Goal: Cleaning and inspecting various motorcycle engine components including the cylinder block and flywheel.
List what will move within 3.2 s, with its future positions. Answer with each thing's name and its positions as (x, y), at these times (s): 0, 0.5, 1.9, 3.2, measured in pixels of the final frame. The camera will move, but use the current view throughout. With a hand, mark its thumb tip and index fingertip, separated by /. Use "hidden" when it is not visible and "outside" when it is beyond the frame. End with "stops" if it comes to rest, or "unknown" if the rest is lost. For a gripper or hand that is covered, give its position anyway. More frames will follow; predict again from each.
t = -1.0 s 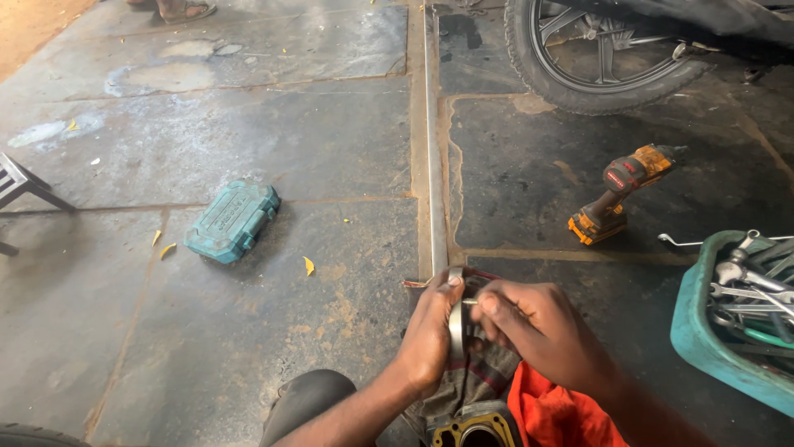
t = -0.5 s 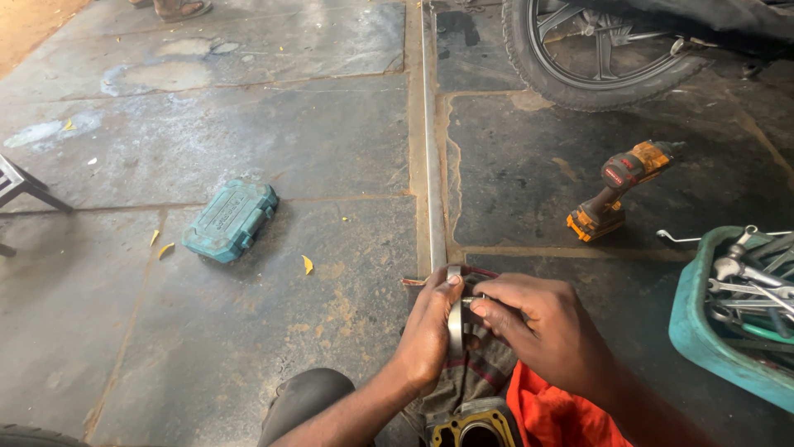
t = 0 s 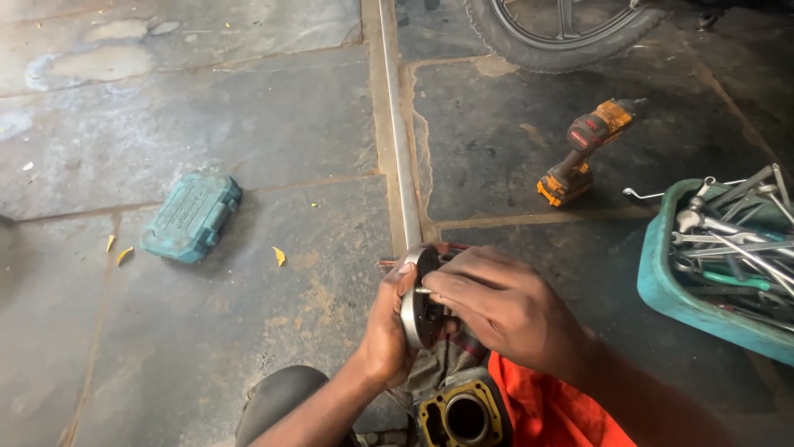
small steel bolt: (426, 291) (429, 286) (430, 272) (425, 273)
left hand: (403, 261)/(443, 250) (403, 266)/(445, 252) (404, 257)/(426, 256) (403, 255)/(424, 255)
right hand: (438, 298)/(431, 277) (435, 307)/(426, 276) (442, 279)/(434, 276) (434, 285)/(422, 264)

